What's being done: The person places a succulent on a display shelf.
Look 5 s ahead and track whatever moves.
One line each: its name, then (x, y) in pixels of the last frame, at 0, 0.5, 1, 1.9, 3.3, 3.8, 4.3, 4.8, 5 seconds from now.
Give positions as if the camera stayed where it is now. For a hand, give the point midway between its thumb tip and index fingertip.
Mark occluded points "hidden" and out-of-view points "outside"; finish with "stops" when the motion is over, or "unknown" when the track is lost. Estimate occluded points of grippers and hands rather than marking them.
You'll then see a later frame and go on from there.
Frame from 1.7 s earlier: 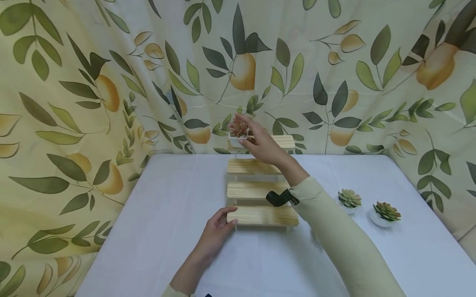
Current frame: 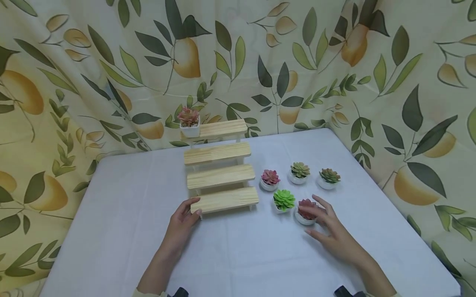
dark red succulent in round white pot: (306, 212) (306, 210) (310, 198) (253, 130) (228, 118) stops
right hand: (310, 218) (311, 211) (313, 200) (257, 132) (234, 119) (235, 119) (238, 120) (260, 138) (266, 155)

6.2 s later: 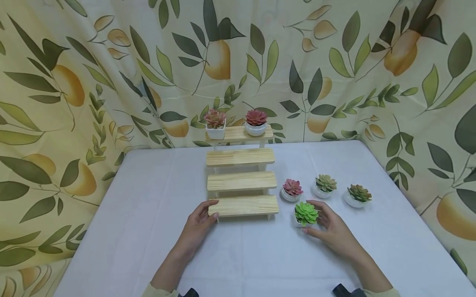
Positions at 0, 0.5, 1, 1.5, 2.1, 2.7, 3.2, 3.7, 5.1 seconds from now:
bright green succulent in square white pot: (305, 215) (305, 216) (308, 210) (305, 193) (279, 163) (244, 149) (224, 150) (219, 151) (218, 151)
right hand: (311, 215) (311, 216) (314, 212) (310, 195) (286, 165) (252, 152) (233, 151) (228, 152) (247, 157)

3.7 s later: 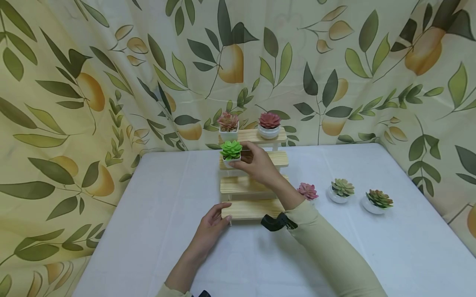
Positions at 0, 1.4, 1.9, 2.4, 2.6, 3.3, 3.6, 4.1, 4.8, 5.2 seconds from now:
right hand: (241, 154) (260, 159) (287, 170) (310, 179) (315, 185) (321, 196) (320, 197) (315, 192) stops

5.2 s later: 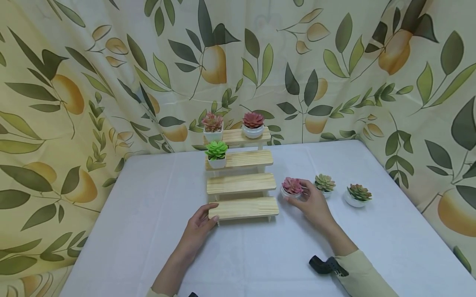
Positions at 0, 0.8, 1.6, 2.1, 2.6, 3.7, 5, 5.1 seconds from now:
pink succulent in round white pot: (292, 188) (281, 173) (247, 161) (239, 158) (247, 153) (255, 151) stops
right hand: (298, 189) (287, 174) (253, 162) (246, 158) (253, 153) (260, 151) (274, 154) (279, 156)

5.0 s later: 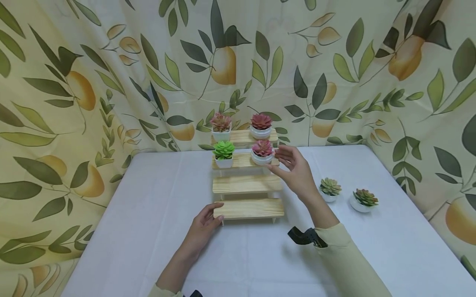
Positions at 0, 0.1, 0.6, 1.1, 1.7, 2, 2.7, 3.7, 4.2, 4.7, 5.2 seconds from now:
pale green succulent in round white pot: (329, 189) (329, 189) (329, 189) (329, 189) (330, 189) (330, 190) (328, 188) (317, 181) (303, 180) (281, 181) (264, 180)
right hand: (282, 156) (286, 158) (315, 171) (338, 181) (338, 189) (338, 191) (334, 190) (322, 182) (307, 181) (286, 183) (269, 182)

